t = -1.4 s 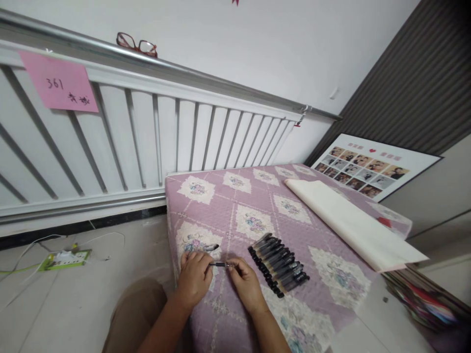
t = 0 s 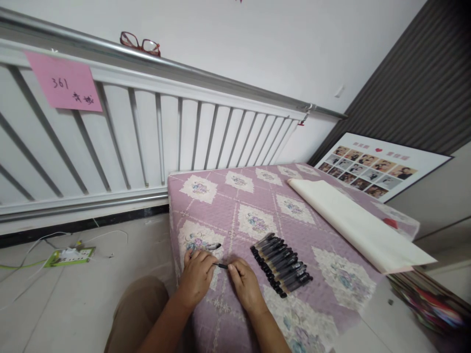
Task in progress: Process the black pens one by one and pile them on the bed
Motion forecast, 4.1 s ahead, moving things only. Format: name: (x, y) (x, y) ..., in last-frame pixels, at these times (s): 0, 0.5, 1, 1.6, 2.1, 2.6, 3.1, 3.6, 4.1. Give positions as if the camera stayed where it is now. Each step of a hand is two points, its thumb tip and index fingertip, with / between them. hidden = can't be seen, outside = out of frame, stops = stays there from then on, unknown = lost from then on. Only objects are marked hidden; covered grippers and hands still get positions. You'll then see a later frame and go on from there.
black gel pen: (219, 265) (219, 265) (219, 264) (219, 263) (219, 264) (218, 262) (206, 253) (206, 253) (210, 257)
clear and black pen cap: (213, 247) (213, 247) (213, 247) (213, 247) (213, 247) (213, 247) (213, 247) (223, 250) (237, 255)
left hand: (211, 265)/(219, 263) (211, 265)/(218, 263) (210, 265)/(218, 262) (211, 265)/(218, 262) (211, 265)/(218, 263) (213, 263)/(217, 260) (204, 255)/(209, 252) (205, 256)/(210, 252) (209, 259)/(212, 257)
right hand: (230, 264)/(229, 275) (228, 266)/(227, 268) (228, 266)/(226, 266) (228, 266)/(226, 265) (229, 266)/(227, 263) (233, 263)/(228, 262) (218, 255)/(220, 237) (222, 253)/(221, 248) (241, 255)/(239, 252)

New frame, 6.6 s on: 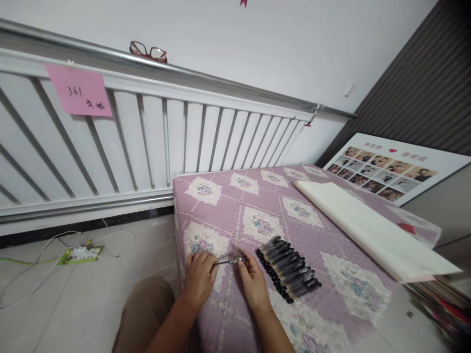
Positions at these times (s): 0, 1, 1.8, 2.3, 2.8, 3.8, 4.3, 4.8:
left hand: (214, 265)/(218, 265) (218, 289)/(220, 264) (240, 344)/(248, 334) unknown
right hand: (239, 259)/(239, 249) (243, 261)/(241, 249) (250, 265)/(243, 261) (244, 265)/(237, 261) (243, 268)/(236, 264) unknown

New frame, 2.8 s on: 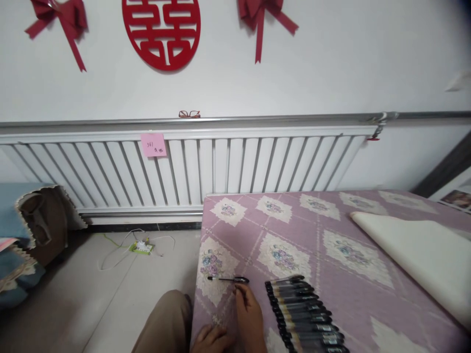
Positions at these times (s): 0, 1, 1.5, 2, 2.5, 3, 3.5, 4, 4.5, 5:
black gel pen: (228, 279) (227, 279) (227, 279) (227, 279) (230, 283) (278, 287) (289, 286) (290, 286) (286, 287) (286, 287)
clear and black pen cap: (241, 279) (241, 280) (241, 280) (241, 280) (242, 282) (298, 284) stops

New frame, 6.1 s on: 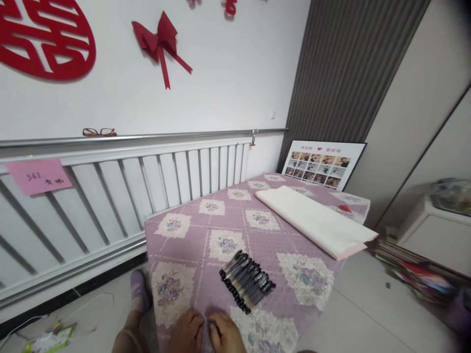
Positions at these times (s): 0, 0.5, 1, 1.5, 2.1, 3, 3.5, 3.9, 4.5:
black gel pen: hidden hidden hidden hidden (238, 271) (230, 280) (222, 317) (214, 318) (206, 318)
clear and black pen cap: hidden hidden hidden hidden hidden (245, 271) (239, 317) (228, 317) (214, 316)
left hand: (196, 327)/(204, 323) (198, 313)/(198, 292) (213, 272)/(202, 244) (207, 325)/(212, 306) (218, 287)/(221, 281) (215, 289)/(219, 291) (196, 318)/(199, 320) (201, 326)/(204, 309) (202, 322)/(207, 320)
right hand: (215, 325)/(206, 324) (221, 312)/(222, 293) (248, 277)/(254, 248) (239, 326)/(227, 309) (237, 327)/(228, 323) (237, 326)/(229, 322) (238, 319)/(237, 308) (225, 318)/(223, 317) (216, 313)/(214, 312)

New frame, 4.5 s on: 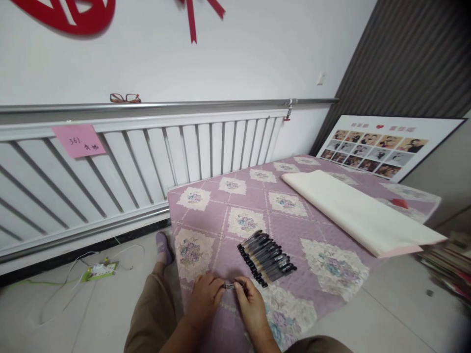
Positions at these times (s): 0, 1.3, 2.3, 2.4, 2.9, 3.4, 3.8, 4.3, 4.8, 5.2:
black gel pen: (225, 284) (222, 285) (222, 285) (222, 285) (222, 285) (221, 284) (221, 284) (221, 285) (220, 285) (215, 280)
right hand: (235, 283)/(233, 281) (235, 283)/(233, 287) (233, 287)/(232, 283) (233, 287)/(233, 279) (233, 285)/(231, 288) (233, 284)/(233, 287) (234, 287)/(232, 282) (233, 285)/(231, 287) (234, 284)/(232, 291) (242, 281)/(239, 278)

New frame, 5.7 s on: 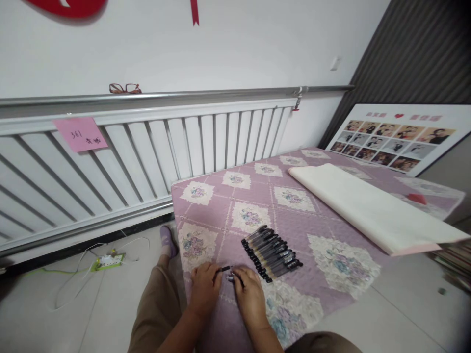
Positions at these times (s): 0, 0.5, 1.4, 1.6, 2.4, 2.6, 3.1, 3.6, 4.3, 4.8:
black gel pen: (219, 271) (223, 273) (214, 270) (211, 265) (205, 254) stops
clear and black pen cap: (232, 279) (232, 279) hidden hidden (218, 253) stops
left hand: (218, 273)/(223, 270) (223, 275)/(227, 270) (228, 270)/(232, 267) (224, 262)/(227, 260) (212, 258)/(217, 246) (202, 262)/(206, 250) (198, 255)/(201, 256) (219, 274)/(224, 270) (225, 278)/(230, 279) (226, 278)/(230, 280)
right hand: (236, 276)/(231, 271) (249, 275)/(245, 268) (246, 275)/(242, 271) (246, 276)/(241, 271) (245, 277)/(238, 272) (244, 277)/(237, 273) (244, 277)/(237, 273) (245, 278)/(237, 274) (289, 274)/(291, 265) (294, 272)/(304, 261)

